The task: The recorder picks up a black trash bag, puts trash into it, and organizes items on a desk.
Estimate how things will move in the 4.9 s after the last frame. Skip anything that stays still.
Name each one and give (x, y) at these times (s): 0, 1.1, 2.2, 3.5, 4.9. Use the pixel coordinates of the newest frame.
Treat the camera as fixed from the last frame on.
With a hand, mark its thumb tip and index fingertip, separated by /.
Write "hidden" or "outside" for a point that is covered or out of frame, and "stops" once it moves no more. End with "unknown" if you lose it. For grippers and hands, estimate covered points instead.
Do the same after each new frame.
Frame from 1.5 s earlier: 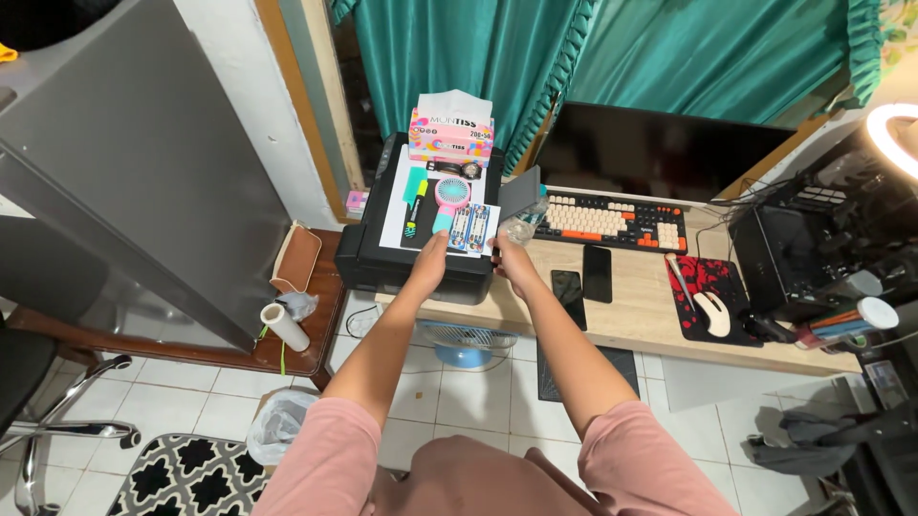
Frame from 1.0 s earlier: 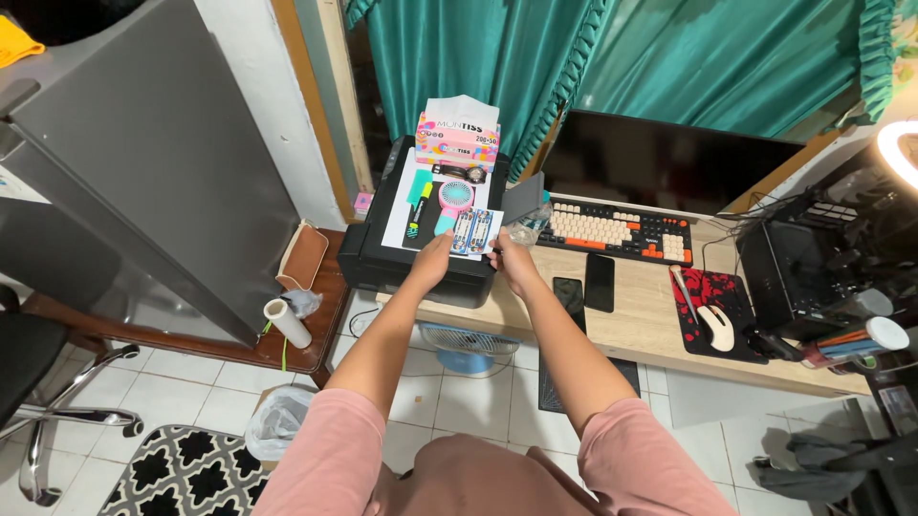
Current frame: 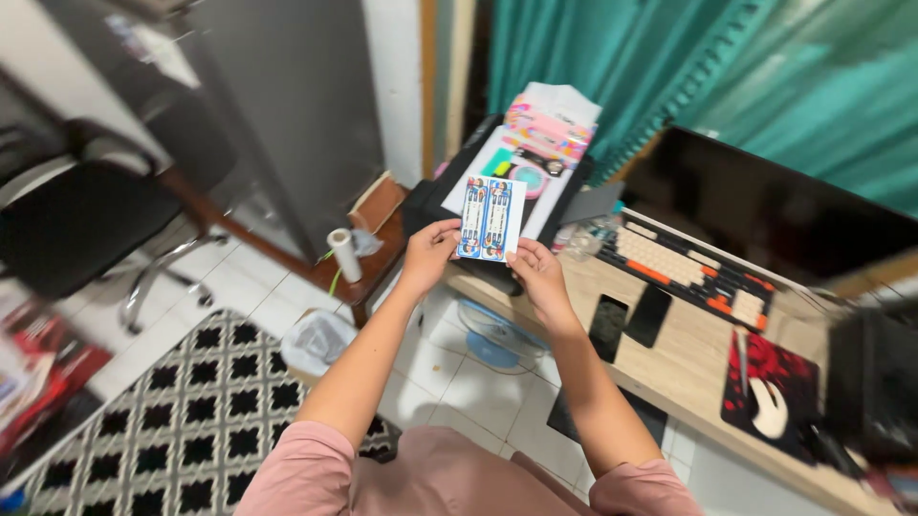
blue and white sticker sheet: (491, 218) (312, 380) (319, 343) (296, 337) (299, 334)
green plastic strip: (334, 278) (334, 278) (334, 278) (318, 276) (325, 337)
left hand: (459, 235)/(462, 225) (287, 406)/(291, 397) (307, 365)/(298, 359) (301, 336)/(300, 331) (287, 341)/(284, 335)
right hand: (510, 255)/(513, 243) (305, 396)/(315, 380) (330, 361)/(340, 344) (305, 296)/(305, 299) (314, 345)/(312, 348)

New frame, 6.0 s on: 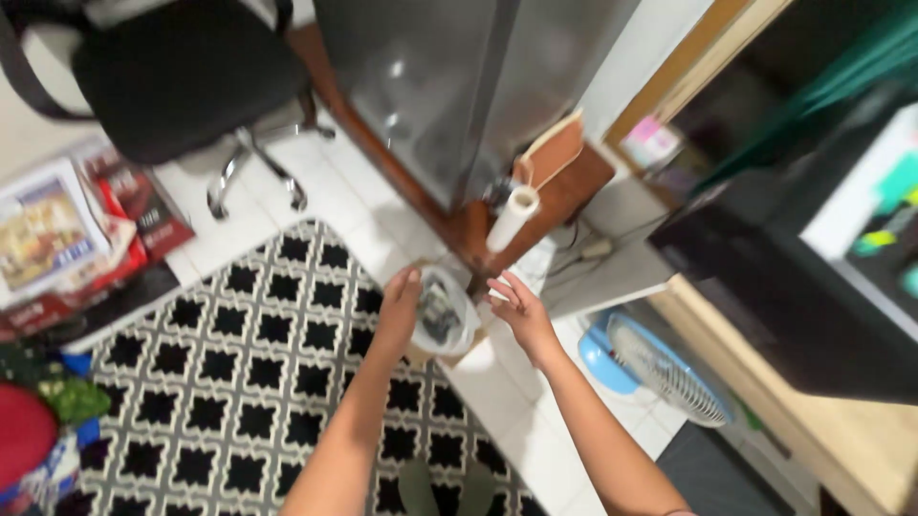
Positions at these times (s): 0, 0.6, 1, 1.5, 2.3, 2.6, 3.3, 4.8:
yellow and black highlighter: (892, 224) (892, 224) (892, 224) (892, 224) (892, 224) (892, 224) outside outside
left hand: (414, 277)/(419, 269) (442, 287)/(447, 254) (499, 354)/(500, 299) (612, 322)/(599, 259) (773, 130)/(768, 130) (883, 169)/(864, 172) outside/(895, 207) outside
right hand: (497, 307)/(502, 272) (682, 319)/(670, 252) (767, 406)/(750, 310) (901, 396)/(878, 295) outside outside outside outside

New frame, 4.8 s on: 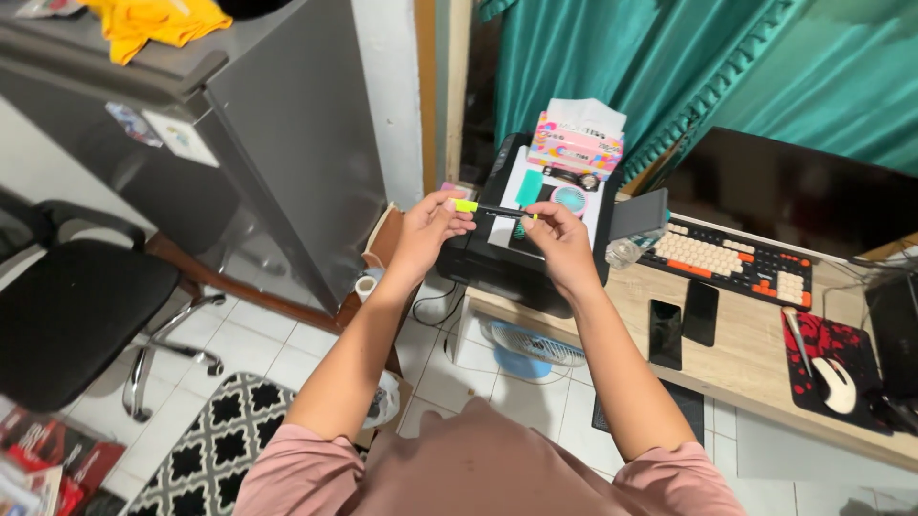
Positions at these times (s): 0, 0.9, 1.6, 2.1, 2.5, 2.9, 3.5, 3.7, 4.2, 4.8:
yellow and black highlighter: (495, 211) (371, 349) (376, 383) (371, 390) (367, 395) stops
pink and teal handheld fan: (567, 202) (567, 202) (567, 202) (567, 202) (567, 202) (567, 202) (567, 202) (567, 202) (546, 198) (547, 202)
left hand: (450, 201)/(463, 196) (331, 369)/(333, 352) (333, 426)/(324, 411) (311, 414)/(310, 402) (371, 353)/(377, 341) (439, 308)/(443, 295) (511, 251)/(511, 241) (529, 228)/(528, 220) (529, 220)/(529, 220) (527, 222)/(532, 227)
right hand: (525, 222)/(527, 213) (391, 351)/(388, 342) (375, 392)/(379, 383) (386, 391)/(387, 381) (428, 352)/(423, 346) (512, 310)/(502, 304) (562, 254)/(560, 245) (552, 236)/(556, 227) (534, 229)/(539, 221) (538, 230)/(550, 232)

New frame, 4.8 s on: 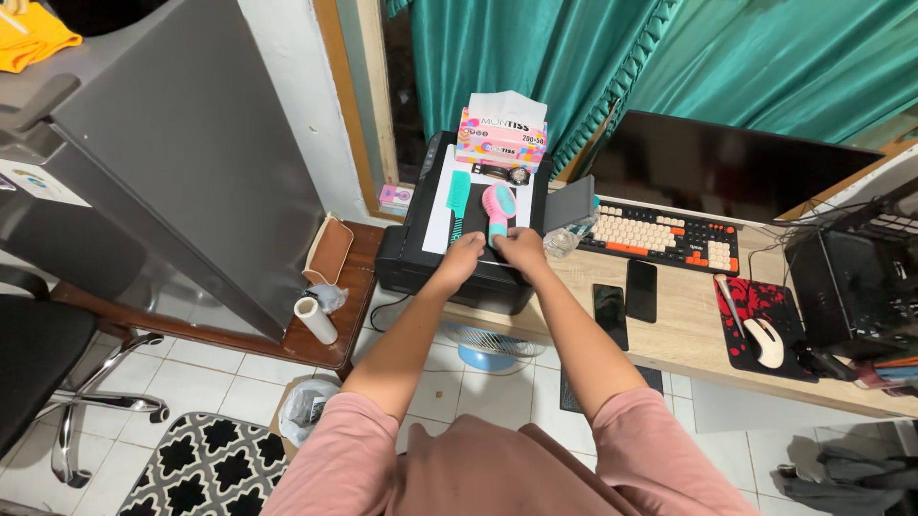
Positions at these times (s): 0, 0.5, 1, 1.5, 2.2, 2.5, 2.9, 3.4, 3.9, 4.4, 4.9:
pink and teal handheld fan: (499, 209) (497, 208) (500, 223) (482, 236) (433, 290) (383, 347) (374, 438) (377, 461) (352, 444) stops
left hand: (481, 233)/(487, 237) (492, 226)/(499, 220) (501, 247)/(498, 231) (492, 253)/(496, 235) (453, 312)/(456, 296) (393, 367)/(392, 349) (371, 459)/(363, 446) (367, 476)/(370, 470) (358, 494)/(360, 484) outside outside
right hand: (494, 239)/(507, 239) (514, 249)/(495, 241) (515, 259)/(501, 249) (498, 275)/(507, 255) (466, 316)/(462, 305) (416, 359)/(408, 356) (383, 456)/(375, 450) (363, 466)/(365, 474) (371, 494)/(373, 493) (368, 508)/(368, 509) outside

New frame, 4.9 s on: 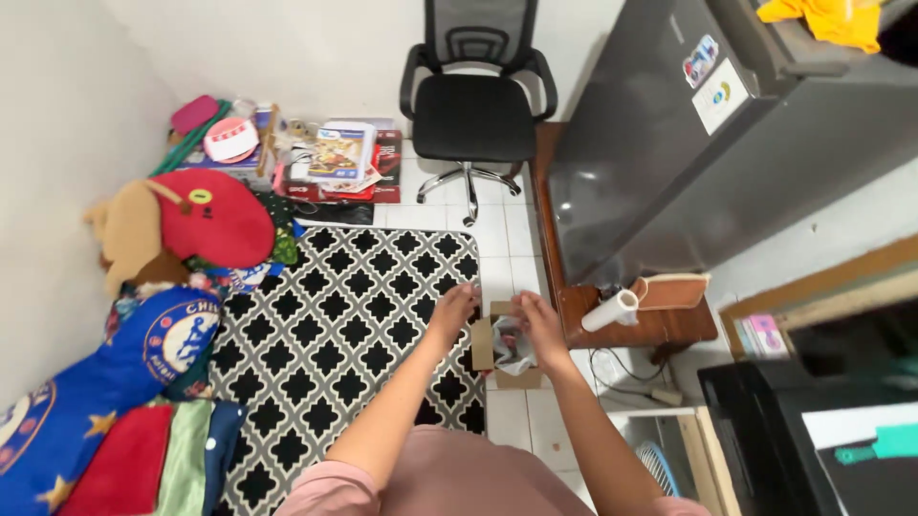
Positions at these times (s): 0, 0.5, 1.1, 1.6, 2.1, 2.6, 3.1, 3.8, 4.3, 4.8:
left hand: (467, 289)/(474, 285) (395, 275)/(401, 265) (251, 209)/(267, 202) (210, 146)/(224, 146) (203, 73)/(214, 77) (177, 43)/(191, 50) (167, 43)/(180, 52) (214, 82)/(224, 91) (261, 135)/(266, 141) (279, 140)/(280, 145)
right hand: (527, 299)/(518, 293) (490, 266)/(482, 260) (383, 180)/(379, 178) (334, 109)/(331, 111) (306, 28)/(303, 32) (261, 6)/(259, 12) (237, 19)/(238, 25) (261, 63)/(260, 67) (287, 126)/(289, 129) (297, 142)/(295, 134)

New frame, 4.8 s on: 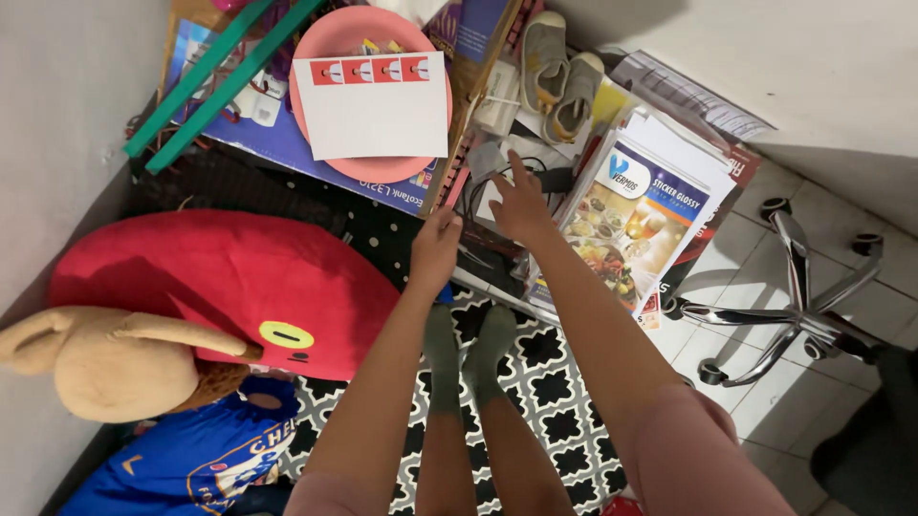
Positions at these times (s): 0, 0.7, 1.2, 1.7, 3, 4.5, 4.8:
small clear plastic cup: (486, 158) (494, 190) (462, 212) (440, 201) (382, 81) (363, 116) (342, 146)
magenta plastic lunch box: outside outside outside outside outside (380, 22) (434, 96)
left hand: (458, 220)/(451, 211) (457, 224)/(446, 207) (445, 216)/(442, 201) (404, 207)/(423, 200) (325, 94)/(332, 87) (309, 130)/(326, 112) (240, 166)/(247, 142)
right hand: (492, 206)/(493, 174) (504, 198)/(509, 189) (480, 232)/(483, 223) (464, 222)/(460, 205) outside (442, 59)/(456, 41) (513, 173)/(530, 131)

